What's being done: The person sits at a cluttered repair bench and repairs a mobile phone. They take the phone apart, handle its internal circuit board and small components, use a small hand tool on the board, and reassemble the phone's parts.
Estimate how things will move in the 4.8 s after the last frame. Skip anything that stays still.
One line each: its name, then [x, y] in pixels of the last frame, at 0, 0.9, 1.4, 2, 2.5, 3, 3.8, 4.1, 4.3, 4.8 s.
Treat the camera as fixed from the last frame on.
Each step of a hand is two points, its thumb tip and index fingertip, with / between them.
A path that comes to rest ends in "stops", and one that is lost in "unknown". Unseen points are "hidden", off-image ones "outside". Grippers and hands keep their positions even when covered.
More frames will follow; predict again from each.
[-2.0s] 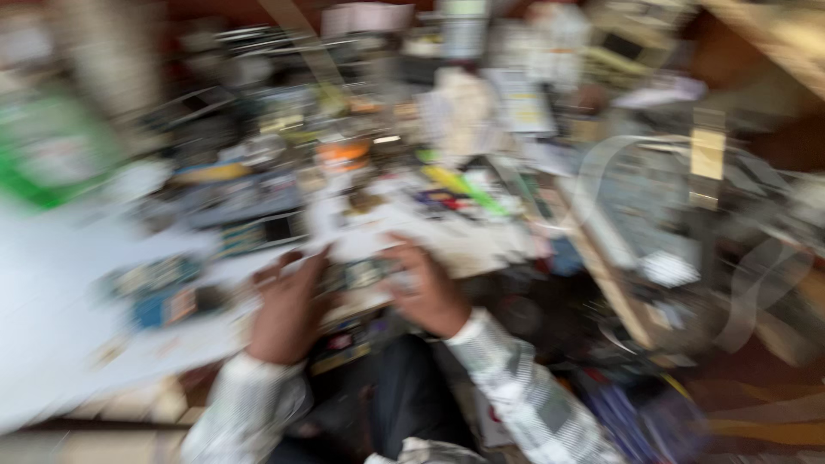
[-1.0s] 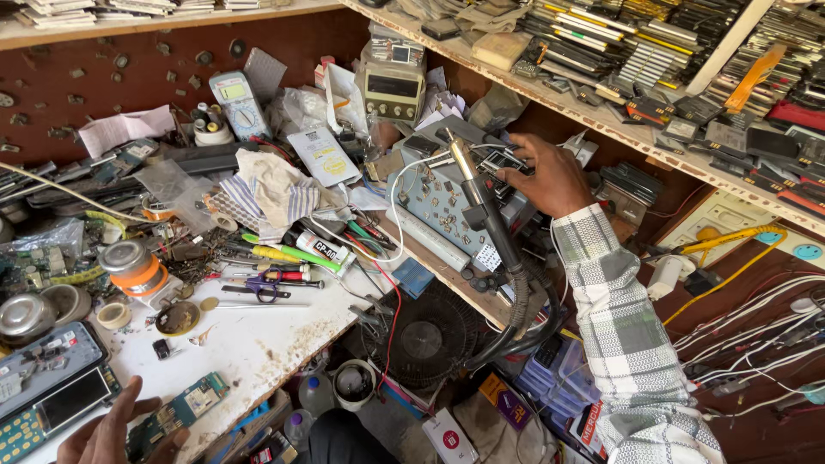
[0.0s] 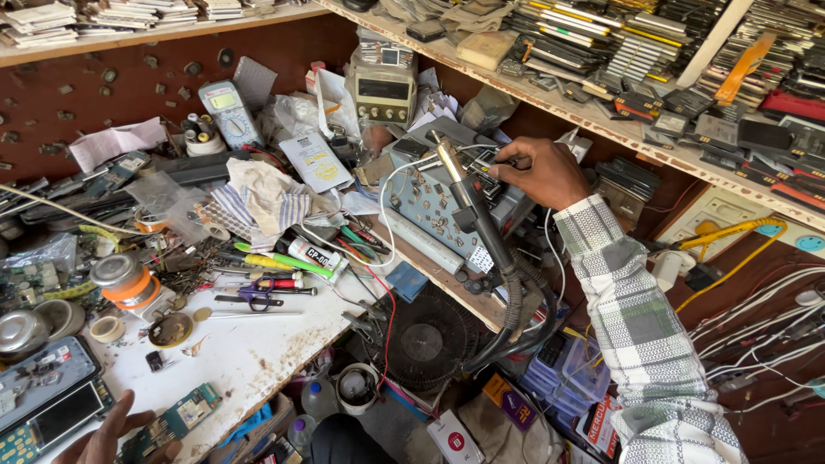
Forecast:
small phone battery with black and white label: hidden hidden [516, 148] [508, 148] [497, 155] [491, 163] stops
left hand: [178, 416]/[128, 373] [182, 409]/[127, 359] [184, 407]/[130, 354] [178, 415]/[130, 371] [180, 419]/[134, 371] [178, 424]/[133, 376] [178, 437]/[134, 387] [181, 416]/[135, 374] [184, 408]/[137, 366] [177, 411]/[133, 369]
right hand: [492, 172]/[500, 162] [497, 202]/[463, 141] [537, 150]/[510, 95] [517, 150]/[510, 141] [504, 155]/[504, 150] [492, 171]/[492, 162] [615, 459]/[647, 425] [597, 301]/[617, 248] [633, 436]/[670, 379] [602, 248]/[611, 190]

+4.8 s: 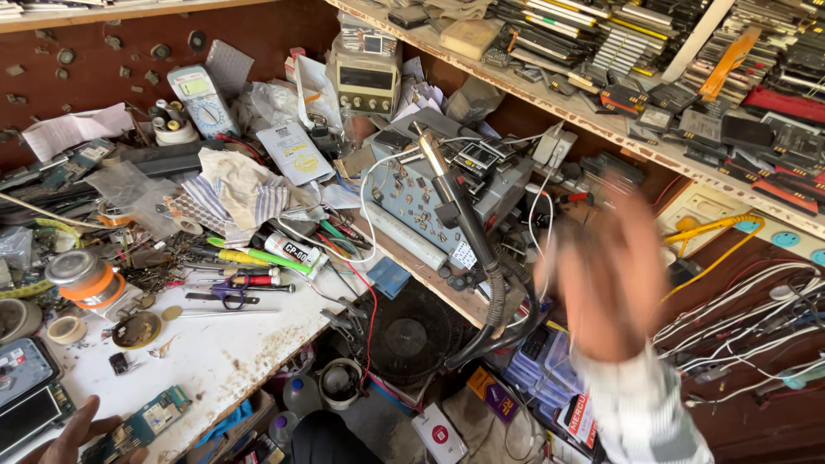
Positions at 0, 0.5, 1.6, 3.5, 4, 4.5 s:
phone circuit board with screen: [142, 424] [143, 424] [146, 424] [64, 461] outside outside
left hand: [145, 415]/[95, 372] [141, 416]/[93, 372] [142, 449]/[95, 399] outside outside outside
right hand: [585, 248]/[594, 187] [493, 203]/[478, 179] [507, 155]/[504, 154] unknown

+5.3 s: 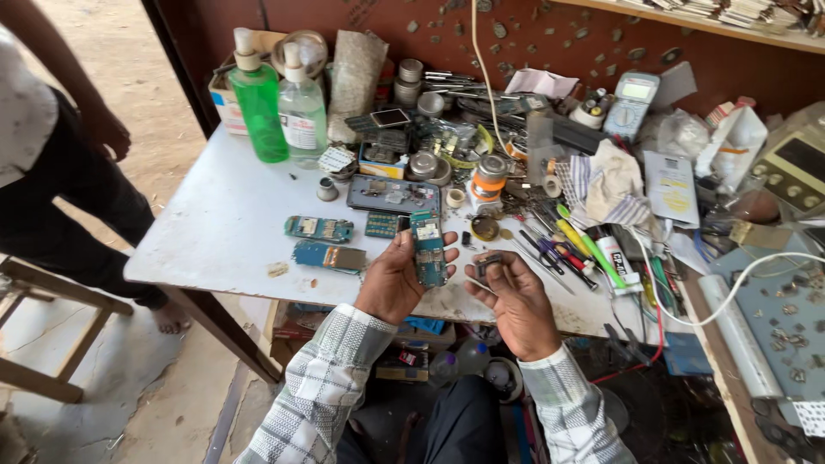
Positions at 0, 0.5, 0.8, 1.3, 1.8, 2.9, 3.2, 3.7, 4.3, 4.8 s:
phone circuit board with screen: [429, 251] [436, 249] [436, 250] [434, 251] [434, 251] [434, 251] [439, 254] [453, 265] [495, 283] [488, 285]
small phone battery with black and white label: [485, 277] [446, 253] [438, 250] [437, 257] [435, 257] [436, 256] hidden hidden hidden hidden
left hand: [407, 232]/[430, 226] [418, 236]/[433, 231] [418, 240]/[433, 231] [423, 247]/[434, 234] [421, 249]/[433, 237] [423, 249]/[433, 242] [427, 250]/[434, 245] [432, 258]/[457, 246] [462, 287]/[461, 279] [454, 289]/[462, 284]
right hand: [497, 271]/[489, 262] [445, 278]/[449, 240] [435, 277]/[434, 242] [437, 276]/[439, 248] [435, 276]/[438, 250] [436, 275]/[441, 243] [439, 275]/[443, 236] [456, 278]/[474, 238] [510, 291]/[483, 264] [501, 290]/[478, 267]

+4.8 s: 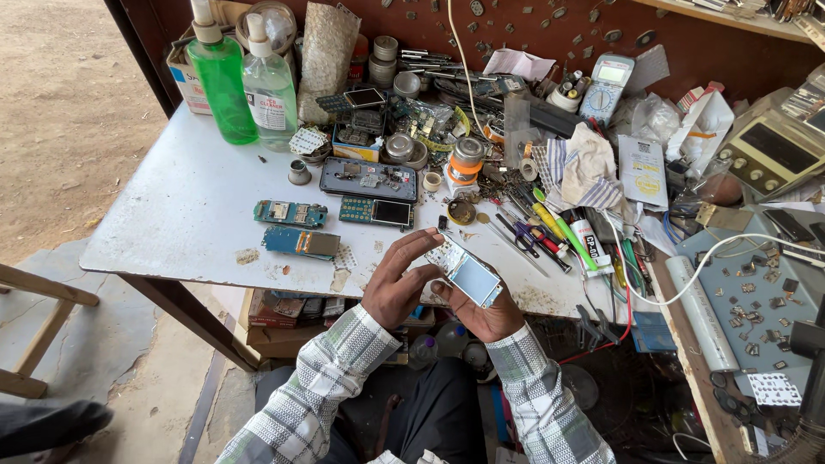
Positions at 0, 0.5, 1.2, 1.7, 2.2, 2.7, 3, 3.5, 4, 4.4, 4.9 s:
left hand: [428, 274]/[436, 269] [427, 274]/[435, 269] [448, 279]/[451, 265] [447, 280]/[450, 266] [449, 277]/[451, 266] [447, 276]/[450, 265] [447, 277]/[450, 265] [446, 280]/[449, 266] [446, 280]/[449, 266] [442, 274]/[450, 251] [439, 288]/[460, 229]

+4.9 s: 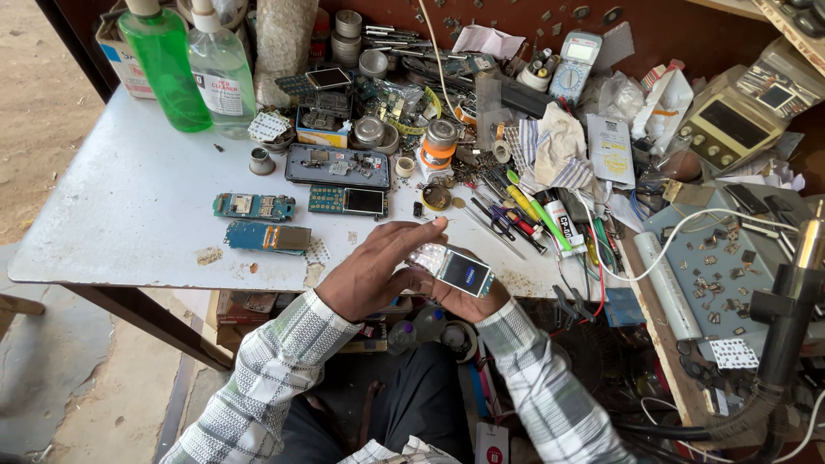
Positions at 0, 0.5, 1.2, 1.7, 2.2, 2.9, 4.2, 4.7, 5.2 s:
phone circuit board with screen: [451, 268] [434, 278] [444, 289] [418, 228] [411, 226] stops
left hand: [419, 279]/[440, 218] [408, 280]/[435, 237] [422, 301]/[432, 277] [418, 240]/[408, 216] [410, 241]/[396, 227] stops
right hand: [464, 258]/[424, 241] [445, 265]/[404, 251] [448, 271]/[410, 269] [440, 243]/[427, 226] [426, 256]/[423, 227] [427, 260]/[424, 228] outside/[195, 412] outside [417, 305]/[425, 284]

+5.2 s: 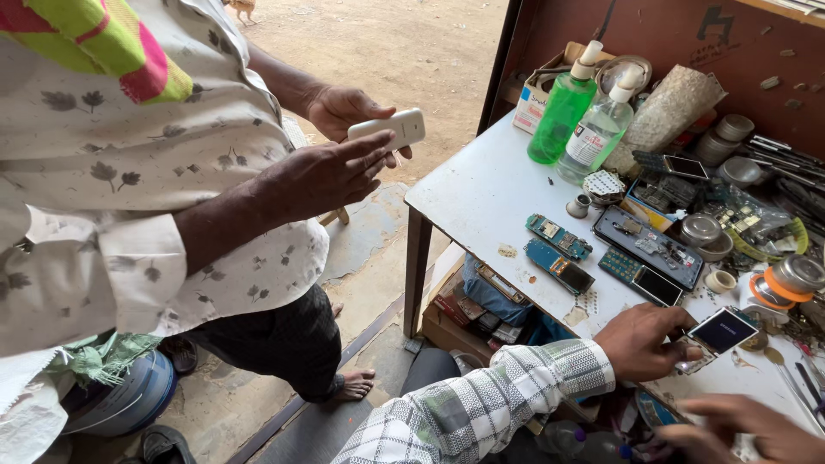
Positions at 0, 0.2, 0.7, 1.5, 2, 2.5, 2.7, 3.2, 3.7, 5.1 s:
left hand: [703, 356]/[689, 331] [704, 358]/[691, 333] [706, 359]/[691, 332] [694, 356]/[687, 325] [706, 350]/[691, 332] [707, 352]/[691, 333] [695, 353]/[689, 333] [681, 354]/[688, 344] [685, 363]/[701, 349] [673, 339]/[683, 327]
right hand: [667, 419]/[683, 407] [761, 396]/[754, 400] [786, 412]/[753, 409] [788, 418]/[752, 407] [758, 389]/[750, 385] [751, 400]/[766, 345] [722, 395]/[729, 332] [681, 381]/[700, 354] [683, 384]/[697, 364] [723, 411]/[742, 398]

